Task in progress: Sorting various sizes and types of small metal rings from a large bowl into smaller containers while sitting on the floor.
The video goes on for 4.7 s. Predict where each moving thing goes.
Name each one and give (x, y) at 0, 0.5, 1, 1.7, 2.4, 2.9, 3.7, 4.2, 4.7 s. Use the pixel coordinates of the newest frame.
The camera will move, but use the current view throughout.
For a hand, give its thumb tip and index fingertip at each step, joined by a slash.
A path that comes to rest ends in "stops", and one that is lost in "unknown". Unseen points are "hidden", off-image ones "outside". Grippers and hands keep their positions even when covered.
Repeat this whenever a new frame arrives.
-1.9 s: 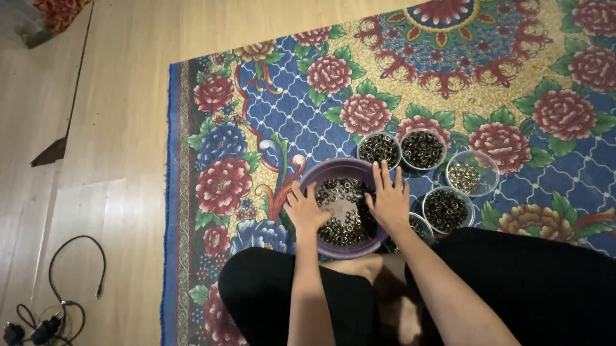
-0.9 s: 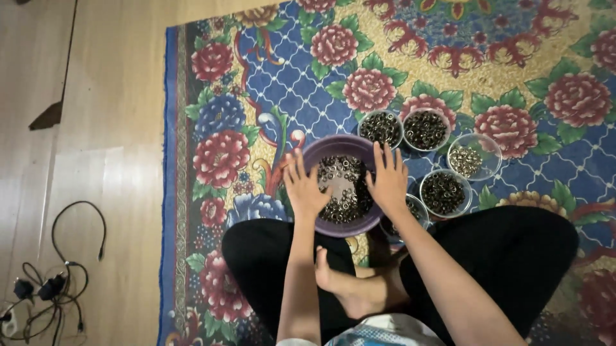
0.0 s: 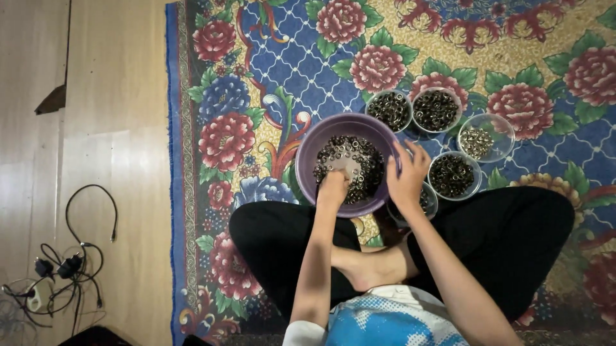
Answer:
small metal ring: hidden (371, 180) (374, 185) (418, 189) hidden hidden hidden hidden hidden
left hand: (349, 184)/(349, 183) (366, 184)/(368, 176) (370, 182)/(371, 178) (387, 191)/(388, 187) (360, 183)/(359, 178) (374, 183)/(367, 166) (363, 194)/(361, 189) (375, 184)/(372, 173) (357, 189)/(353, 177)
right hand: (392, 157)/(393, 143) (371, 190)/(371, 172) (375, 189)/(377, 186) (421, 193)/(418, 188) (426, 182)/(423, 177) (393, 191)/(392, 182) (411, 200)/(412, 188) (383, 197)/(382, 177) (398, 203)/(399, 189)

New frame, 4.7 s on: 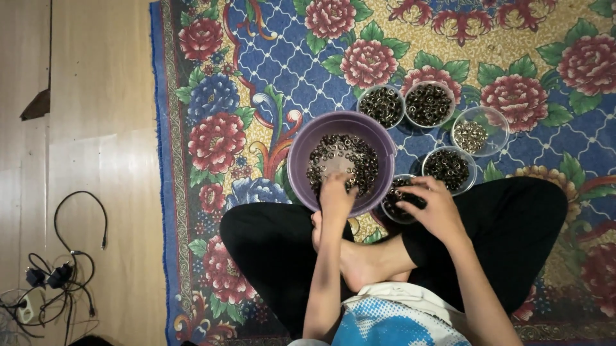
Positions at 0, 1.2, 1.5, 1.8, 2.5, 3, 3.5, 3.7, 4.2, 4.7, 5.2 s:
left hand: (357, 190)/(352, 178) (384, 192)/(385, 188) (387, 191)/(388, 190) (388, 192)/(388, 189) (363, 190)/(361, 186) (359, 175)/(360, 166) (355, 177)/(356, 170) (358, 178)/(357, 171) (361, 180)/(358, 174) stops
right hand: (400, 205)/(400, 190) (390, 195)/(386, 188) (398, 193)/(394, 186) (396, 196)/(394, 187) (430, 181)/(436, 162) (380, 183)/(375, 170) (364, 181)/(360, 174) (364, 179)/(361, 174) (370, 178)/(365, 170) (373, 176)/(369, 170) (380, 176)/(376, 171)

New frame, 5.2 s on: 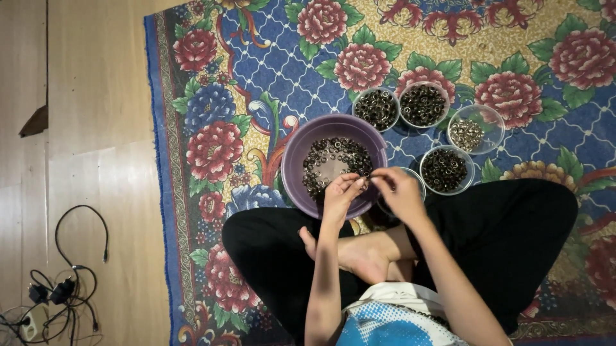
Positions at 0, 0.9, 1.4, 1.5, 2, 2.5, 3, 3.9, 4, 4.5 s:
small metal ring: hidden hidden hidden hidden hidden hidden (367, 175) (356, 194) (365, 191) (403, 177)
left hand: (360, 180)/(357, 175) (346, 175)/(349, 175) (360, 180)/(362, 174) (362, 181)/(364, 172) (350, 178)/(348, 170) (359, 187)/(360, 183) (359, 173)/(364, 170) (340, 167)/(368, 162) (334, 166)/(366, 158) (355, 183)/(349, 173)
right hand: (376, 178)/(372, 172) (434, 169)/(446, 163) (369, 192)/(367, 176) (367, 190)/(365, 173) (411, 172)/(411, 167) (412, 183)/(407, 181) (397, 189)/(396, 179) (373, 190)/(372, 185) (361, 198)/(360, 194) (402, 180)/(404, 178)

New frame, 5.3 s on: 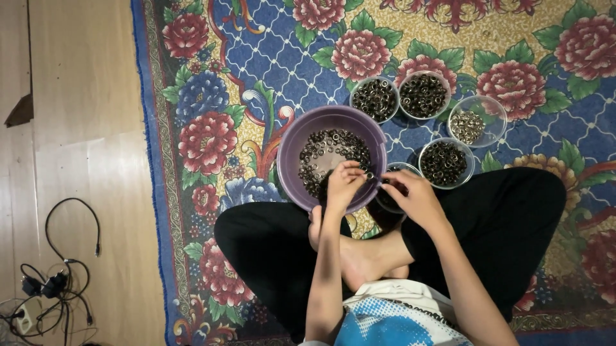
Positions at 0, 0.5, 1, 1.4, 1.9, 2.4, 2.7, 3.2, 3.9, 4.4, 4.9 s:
small metal ring: (370, 176) (374, 175) (424, 163) (428, 166) (454, 154) hidden hidden hidden hidden hidden hidden
small metal ring: hidden hidden (366, 170) (366, 170) (367, 170) (367, 169) (373, 174) (408, 170) (414, 178) hidden hidden
left hand: (365, 178)/(358, 164) (370, 178)/(359, 160) (364, 173)/(354, 157) (364, 174)/(354, 156) (364, 173)/(354, 156) (365, 173)/(355, 157) (372, 180)/(361, 157) (362, 180)/(354, 168) (362, 185)/(357, 173) (362, 185)/(357, 173) (359, 185)/(357, 179)
right hand: (384, 188)/(378, 177) (380, 179)/(377, 169) (429, 166)/(418, 161) (433, 166)/(422, 162) (453, 159)/(455, 152) (462, 162)/(461, 154) (422, 168)/(427, 156) (409, 177)/(407, 166) (421, 177)/(418, 169) (463, 156)/(466, 153) (415, 173)/(416, 167)

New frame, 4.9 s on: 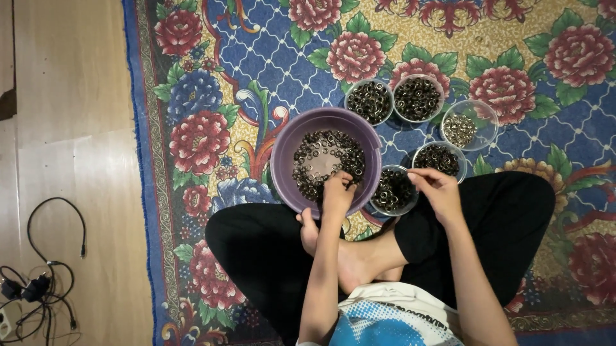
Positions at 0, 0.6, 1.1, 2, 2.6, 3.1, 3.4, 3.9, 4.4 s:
small metal ring: hidden hidden (356, 173) (370, 175) (379, 181) hidden hidden hidden hidden
left hand: (354, 187)/(351, 181) (354, 179)/(354, 173) (356, 176)/(355, 172) (367, 181)/(369, 172) (377, 185)/(375, 176) (365, 177)/(362, 162) (355, 185)/(351, 171) (353, 179)/(351, 177) (353, 167)/(354, 164)
right hand: (409, 175)/(410, 170) (461, 147)/(479, 136) (358, 182)/(357, 172) (372, 175)/(369, 172) (449, 159)/(450, 156) (411, 175)/(408, 173) (451, 153)/(454, 150) (445, 154)/(449, 145) (362, 182)/(360, 165)

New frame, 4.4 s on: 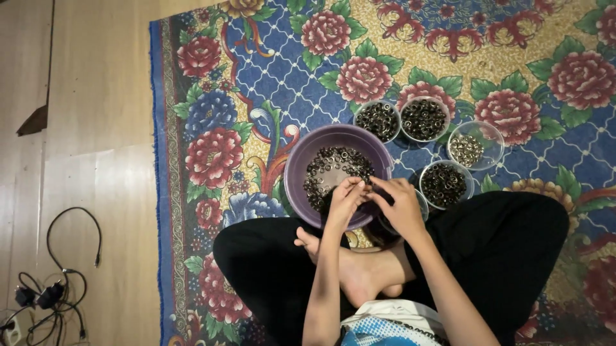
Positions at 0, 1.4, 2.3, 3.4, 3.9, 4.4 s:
left hand: (363, 182)/(364, 179) (366, 181)/(371, 182) (384, 195)/(384, 194) (370, 186)/(370, 183) (368, 183)/(375, 179) (366, 184)/(374, 175)
right hand: (372, 197)/(370, 180) (396, 188)/(394, 187) (390, 197)/(393, 185) (415, 191)/(413, 185) (380, 188)/(377, 180) (375, 197)/(374, 186)

